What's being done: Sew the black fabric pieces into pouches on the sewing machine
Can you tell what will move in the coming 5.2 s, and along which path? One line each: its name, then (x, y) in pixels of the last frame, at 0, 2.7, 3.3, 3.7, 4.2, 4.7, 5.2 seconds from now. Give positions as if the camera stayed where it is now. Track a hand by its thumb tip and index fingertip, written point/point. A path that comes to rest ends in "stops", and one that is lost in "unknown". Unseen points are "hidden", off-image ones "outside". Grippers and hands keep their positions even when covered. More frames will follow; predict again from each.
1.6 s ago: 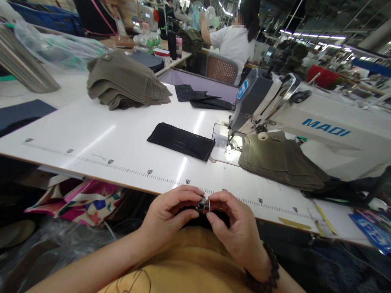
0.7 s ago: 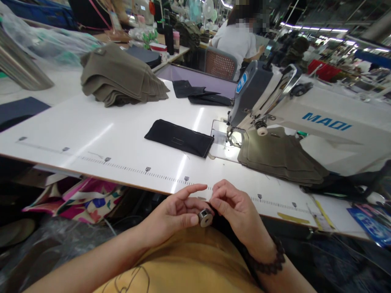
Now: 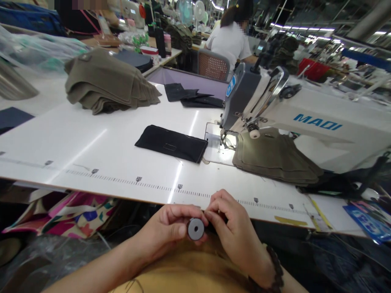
black folded fabric pouch: (172, 144) (172, 144) (172, 144) (172, 144) (176, 148) (183, 149) (185, 150)

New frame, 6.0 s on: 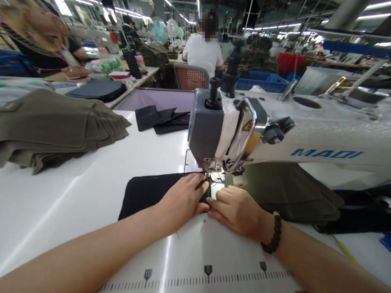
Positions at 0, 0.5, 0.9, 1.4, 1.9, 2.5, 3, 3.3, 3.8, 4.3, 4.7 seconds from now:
black folded fabric pouch: (164, 195) (164, 198) (165, 193) (167, 190) (168, 172) (169, 167) (155, 153) (155, 137) (156, 141) stops
olive fabric piece with black backing: (283, 191) (283, 191) (283, 191) (283, 191) (283, 191) (283, 191) (283, 191) (283, 191) (272, 190) (274, 197) outside
left hand: (209, 209)/(208, 186) (204, 210)/(206, 215) (200, 207)/(203, 208) (200, 206)/(206, 200) (197, 186)/(206, 185) (194, 180)/(198, 176) (174, 163)/(178, 161) (173, 161)/(182, 150) (178, 225)/(193, 212) outside/(199, 282) (220, 291)/(245, 281)
right hand: (208, 212)/(209, 208) (210, 222)/(213, 218) (209, 214)/(212, 210) (209, 210)/(211, 206) (208, 200)/(207, 188) (211, 199)/(207, 189) (213, 201)/(207, 197) (214, 202)/(206, 196) (261, 196)/(259, 205) (322, 191)/(312, 192) outside

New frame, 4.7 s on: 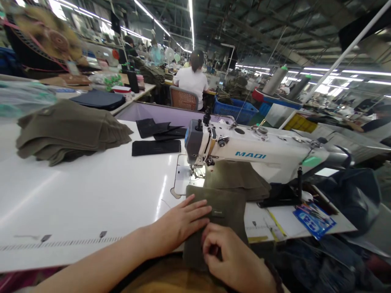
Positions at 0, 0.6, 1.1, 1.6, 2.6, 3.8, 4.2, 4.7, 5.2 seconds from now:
olive fabric piece with black backing: (217, 224) (169, 205) (170, 202) (170, 205) (166, 209) (173, 214) (172, 213) stops
left hand: (197, 229)/(211, 224) (135, 218)/(146, 218) (140, 206)/(145, 195) (139, 207)/(146, 198) (137, 211)/(142, 199) (133, 207)/(141, 197) (134, 202)/(143, 196) (167, 206)/(165, 203) (168, 211)/(170, 190)
right hand: (212, 255)/(206, 263) (204, 225)/(193, 218) (199, 206)/(203, 184) (198, 206)/(194, 201) (197, 200)/(194, 200) (195, 201)/(196, 200) (194, 198)/(194, 202) (181, 203)/(176, 199) (170, 215)/(170, 193)

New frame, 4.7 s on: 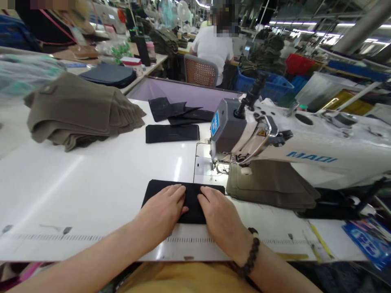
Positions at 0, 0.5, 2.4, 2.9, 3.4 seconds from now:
olive fabric piece with black backing: (186, 203) (189, 203) (202, 184) stops
crumpled white tissue: hidden hidden (6, 265) outside outside
left hand: (187, 205)/(184, 200) (187, 210)/(189, 186) (51, 253)/(50, 248) outside outside
right hand: (202, 203)/(196, 198) (190, 214)/(189, 190) unknown

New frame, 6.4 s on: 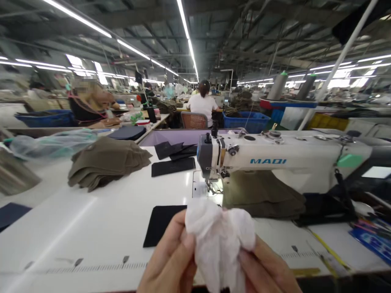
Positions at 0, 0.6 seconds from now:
crumpled white tissue: (219, 240) (219, 222)
left hand: (193, 231)/(202, 217) (204, 247)/(220, 231)
right hand: (232, 245)/(217, 223) (215, 245)/(209, 217)

